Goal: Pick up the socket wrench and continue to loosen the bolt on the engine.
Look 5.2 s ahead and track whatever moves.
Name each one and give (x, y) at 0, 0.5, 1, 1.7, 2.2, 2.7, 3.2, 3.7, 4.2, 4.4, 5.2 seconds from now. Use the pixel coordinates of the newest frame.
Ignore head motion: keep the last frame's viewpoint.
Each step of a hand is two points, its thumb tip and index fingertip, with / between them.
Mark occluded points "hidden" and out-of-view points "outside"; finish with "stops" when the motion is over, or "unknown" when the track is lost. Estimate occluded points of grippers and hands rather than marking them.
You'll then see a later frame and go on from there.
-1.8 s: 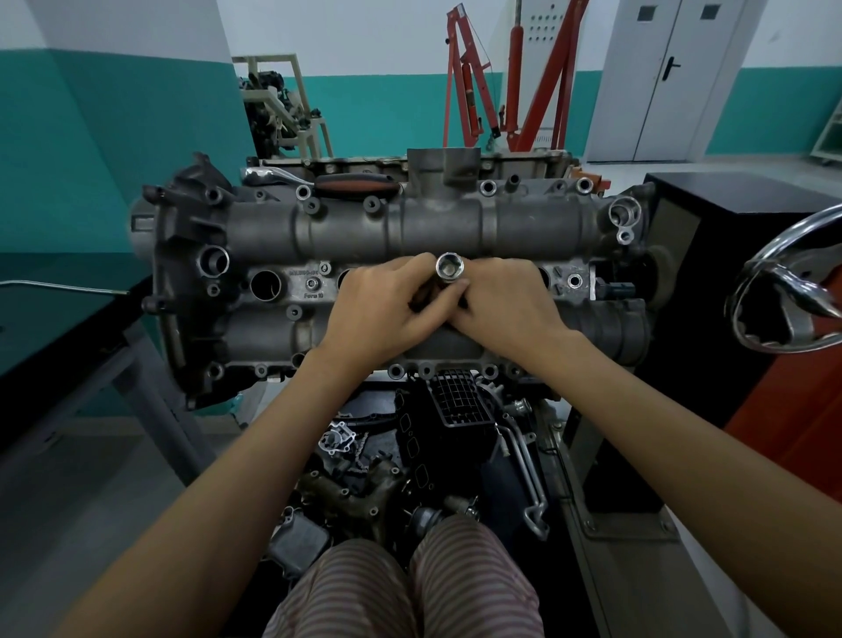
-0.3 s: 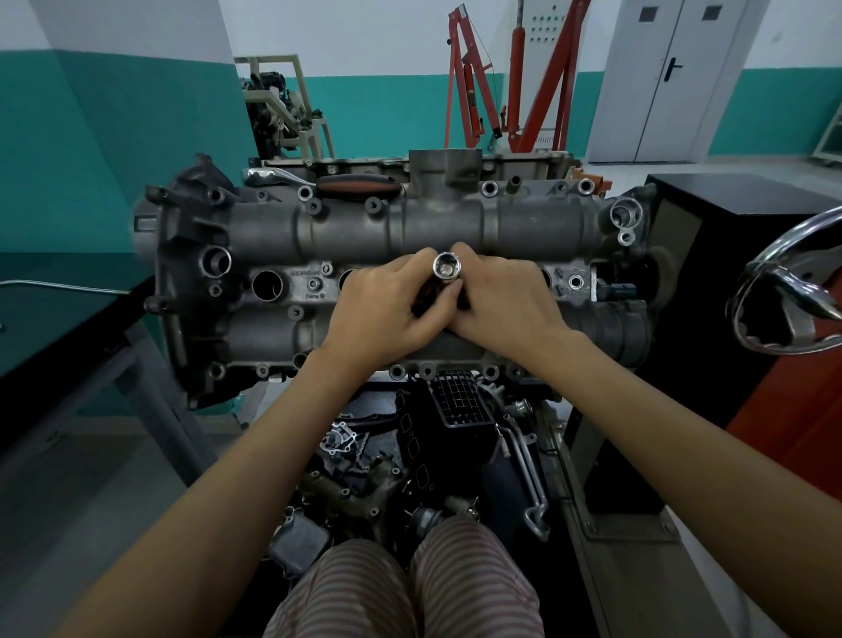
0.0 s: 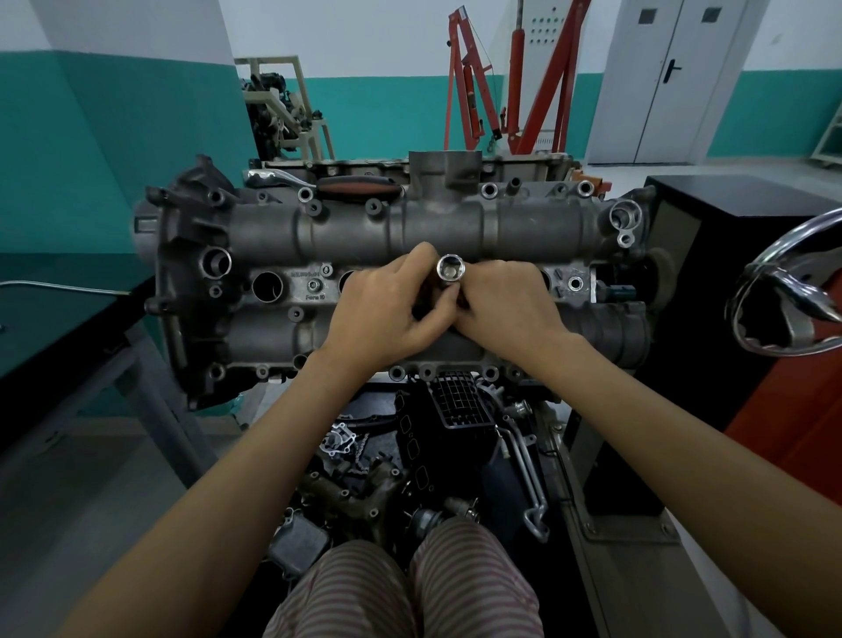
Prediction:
right hand: (440, 286)/(461, 289) (439, 286)/(458, 286) (434, 288)/(454, 281) (438, 290)/(458, 278) (434, 287)/(455, 281) (442, 289)/(464, 289) (434, 289)/(456, 276) (442, 290)/(461, 281) (437, 290)/(456, 276) (427, 289)/(451, 288) (423, 292)/(456, 285)

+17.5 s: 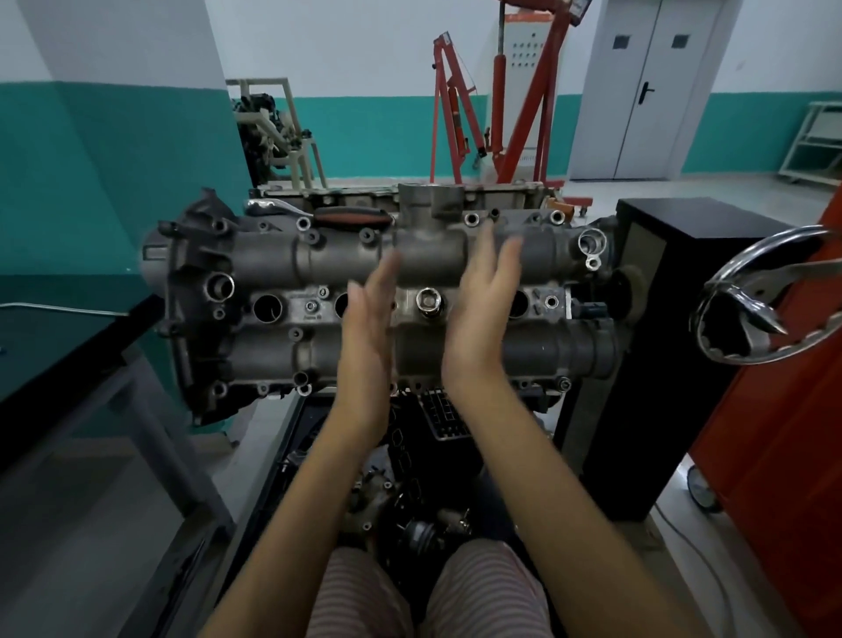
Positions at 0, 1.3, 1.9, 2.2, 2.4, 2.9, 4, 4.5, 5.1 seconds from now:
chrome socket extension bar: (428, 301) (435, 288) (425, 286) (430, 284) (426, 296) (442, 289) (430, 297) (436, 291) (438, 293)
left hand: (381, 276)/(400, 261) (441, 296)/(420, 303) (447, 288)/(418, 307) (441, 295)/(419, 301) (450, 294)/(416, 319) (443, 298)/(415, 307) (446, 294)/(418, 307) (443, 299)/(421, 303) (448, 295)/(421, 311)
right hand: (494, 234)/(468, 217) (424, 306)/(443, 298) (415, 311)/(442, 301) (426, 307)/(443, 296) (421, 307)/(442, 311) (425, 307)/(443, 303) (419, 306)/(439, 304) (430, 309)/(446, 297) (428, 304)/(447, 314)

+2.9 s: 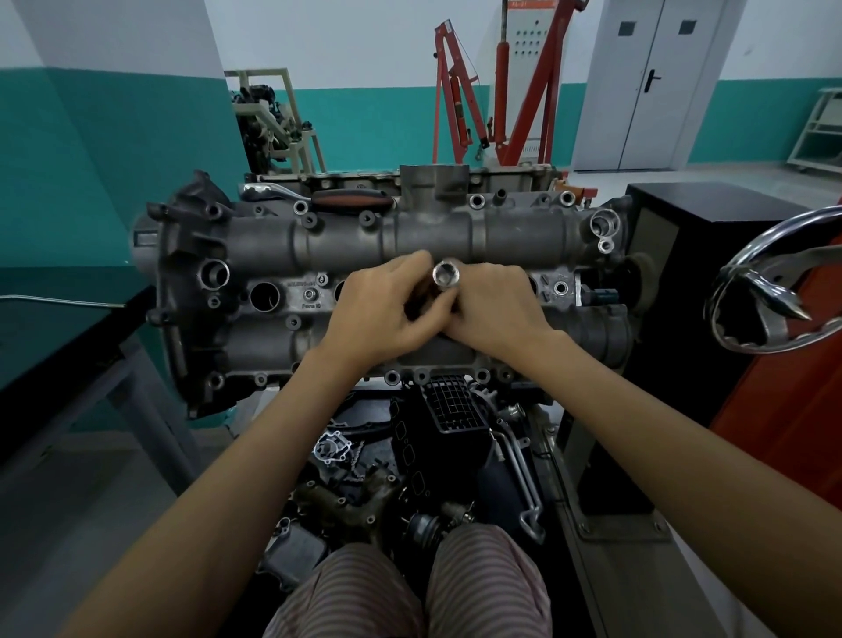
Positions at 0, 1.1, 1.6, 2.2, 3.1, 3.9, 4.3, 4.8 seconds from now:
right hand: (429, 294)/(447, 290) (423, 293)/(443, 291) (434, 296)/(450, 283) (431, 291)/(452, 302) (429, 294)/(447, 300) (438, 295)/(457, 305) (441, 297)/(458, 304) (427, 292)/(441, 290)

